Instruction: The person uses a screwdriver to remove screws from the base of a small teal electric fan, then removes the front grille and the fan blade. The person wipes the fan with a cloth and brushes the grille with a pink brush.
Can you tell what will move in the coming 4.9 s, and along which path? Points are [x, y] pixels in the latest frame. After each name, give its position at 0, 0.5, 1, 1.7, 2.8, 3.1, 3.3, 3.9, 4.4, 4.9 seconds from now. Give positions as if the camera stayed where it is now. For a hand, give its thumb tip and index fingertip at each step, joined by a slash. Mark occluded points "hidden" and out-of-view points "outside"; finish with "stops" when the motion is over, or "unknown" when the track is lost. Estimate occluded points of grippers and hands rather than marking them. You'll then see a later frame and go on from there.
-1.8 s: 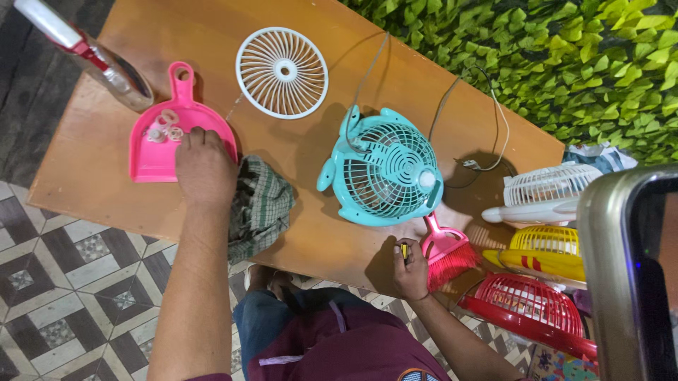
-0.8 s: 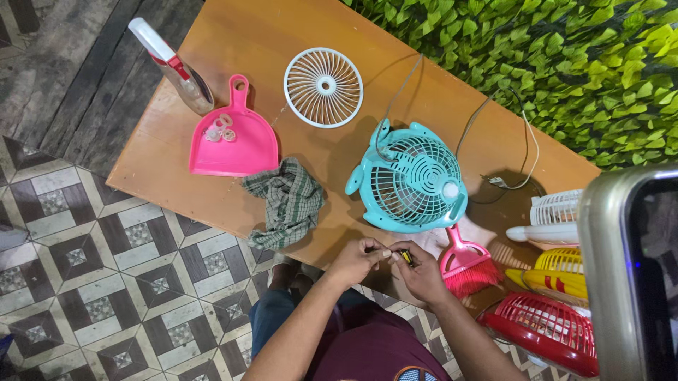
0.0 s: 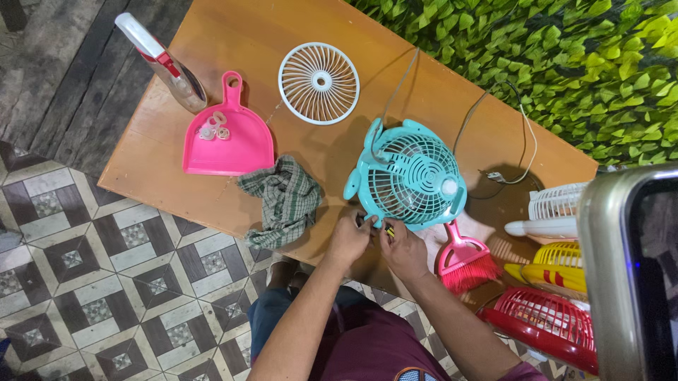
yellow-handled screwdriver: [389, 231] [398, 238] [394, 232] [416, 233] [427, 231] hidden hidden hidden hidden hidden
left hand: [375, 217]/[370, 220] [383, 229]/[379, 230] [384, 229]/[379, 228] [383, 227]/[379, 228] [378, 227]/[374, 228] stops
right hand: [381, 229]/[387, 224] [391, 241]/[401, 232] [389, 241]/[402, 233] [394, 228]/[402, 233] [419, 232]/[426, 224] [411, 233]/[431, 237] [411, 229]/[427, 227] [407, 231]/[417, 223] [401, 238]/[419, 235] [410, 240]/[426, 235]

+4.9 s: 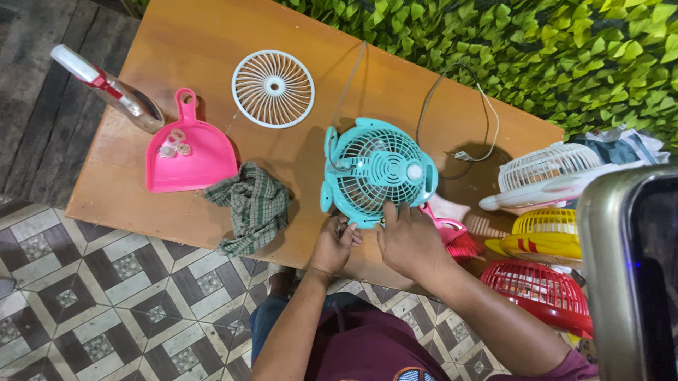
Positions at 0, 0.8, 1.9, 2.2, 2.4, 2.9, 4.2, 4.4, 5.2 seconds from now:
yellow-handled screwdriver: hidden [379, 219] [381, 220] [463, 222] [446, 221] [422, 213] [411, 206] stops
pink hand brush: [451, 234] [451, 234] [451, 234] [434, 250] [441, 265] stops
left hand: [354, 225]/[353, 222] [353, 225]/[351, 221] [353, 225]/[350, 221] [354, 225]/[351, 222] [348, 224]/[347, 223] [322, 207]/[313, 196] [321, 203]/[310, 195] stops
right hand: [378, 232]/[393, 226] [377, 227]/[390, 220] [375, 226]/[383, 219] [450, 218]/[457, 216] [436, 217]/[443, 214] [415, 216]/[423, 206] [402, 207]/[421, 207] [399, 207]/[416, 205] [404, 209]/[421, 206]

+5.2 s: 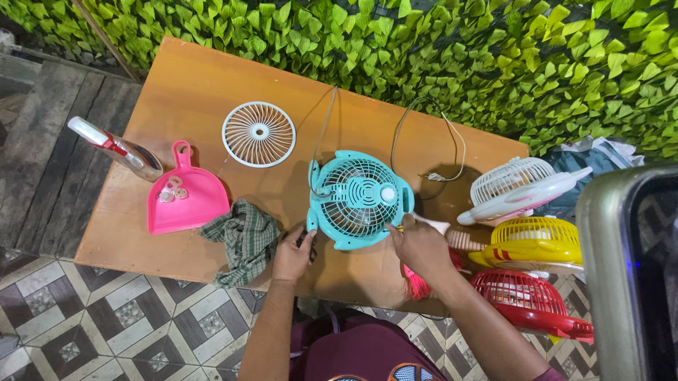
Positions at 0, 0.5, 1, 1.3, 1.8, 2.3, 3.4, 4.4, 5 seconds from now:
teal electric fan: [358, 199] [357, 200] [357, 200] [357, 200] [355, 200] [352, 199] [349, 195] [341, 191] [343, 191]
yellow-handled screwdriver: [399, 228] [398, 228] [397, 228] [397, 232] [396, 230] [395, 229] [385, 229] [361, 236] [341, 240]
left hand: [315, 232]/[300, 228] [313, 233]/[300, 228] [314, 234]/[302, 228] [313, 233]/[303, 227] [312, 232]/[305, 225] [308, 232]/[303, 225] [328, 246]/[332, 256] [323, 243]/[320, 240] [326, 244]/[324, 241]
right hand: [390, 229]/[405, 226] [385, 227]/[399, 222] [388, 232]/[403, 226] [386, 233]/[403, 228] [388, 230]/[399, 226] [383, 229]/[398, 226] [381, 231]/[389, 227] [351, 240]/[359, 233] [335, 246]/[350, 240]

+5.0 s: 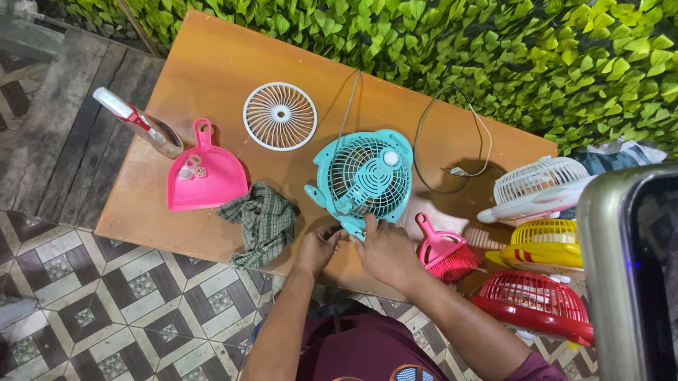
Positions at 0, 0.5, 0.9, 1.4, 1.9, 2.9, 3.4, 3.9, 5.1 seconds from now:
yellow-handled screwdriver: [363, 232] [364, 231] [365, 231] [366, 234] [362, 233] [407, 277] [394, 265] [380, 252] [380, 252]
green checked cloth: [261, 222] [261, 222] [261, 222] [261, 222] [261, 222] [258, 221] [347, 249] [377, 176] [375, 173]
left hand: [344, 234]/[342, 230] [343, 232]/[338, 224] [344, 233]/[339, 227] [343, 231]/[340, 225] [343, 230]/[339, 223] [302, 251]/[290, 231] [341, 270]/[338, 250] [333, 191]/[326, 186] [266, 253]/[263, 274]
right hand: [356, 237]/[371, 232] [351, 238]/[368, 233] [351, 239]/[369, 228] [351, 233]/[371, 231] [351, 233]/[361, 226] [402, 279]/[399, 258] [370, 275]/[372, 245] [367, 191]/[392, 165] [360, 192]/[383, 172]

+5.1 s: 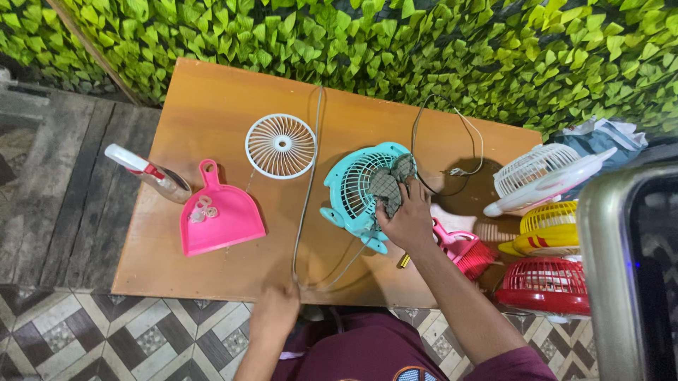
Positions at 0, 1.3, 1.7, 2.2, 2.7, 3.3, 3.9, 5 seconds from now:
teal electric fan: [368, 193] [376, 192] [376, 192] [383, 194] [366, 186] [384, 190] [380, 193] [372, 191]
green checked cloth: [390, 184] [401, 199] [420, 181] [433, 165] [404, 189] [382, 133] [357, 173] [428, 194]
pink hand brush: [462, 249] [462, 249] [462, 249] [455, 264] [469, 255] stops
left hand: [294, 276]/[294, 296] [345, 213]/[331, 186] [345, 211]/[332, 185] [346, 210]/[335, 184] [398, 228]/[384, 182] [377, 151]/[370, 135] [344, 196]/[334, 178] [425, 223]/[408, 194]
right hand: [379, 204]/[397, 182] [409, 230]/[407, 198] [414, 195]/[424, 179] [436, 186]/[430, 185] [412, 215]/[398, 200] [394, 220]/[424, 188] [396, 219]/[424, 185] [424, 228]/[422, 202]

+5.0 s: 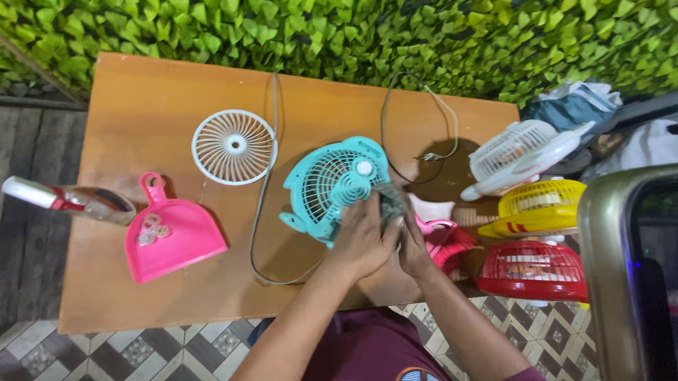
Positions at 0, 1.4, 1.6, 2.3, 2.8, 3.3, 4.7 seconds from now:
teal electric fan: [338, 190] [352, 194] [352, 194] [352, 194] [358, 196] [390, 188] [369, 223]
green checked cloth: [389, 203] [384, 230] [349, 278] [219, 309] [219, 356] stops
left hand: [395, 222]/[376, 191] [389, 281]/[382, 232] [354, 279]/[348, 240] [239, 295]/[224, 277] [249, 302]/[208, 279] [288, 286]/[260, 257] [308, 267]/[296, 245]
right hand: [398, 223]/[394, 195] [398, 249]/[399, 248] [375, 257]/[367, 257] [407, 226]/[414, 217] [408, 205]/[400, 203] [434, 194]/[428, 193] [366, 278]/[370, 257]

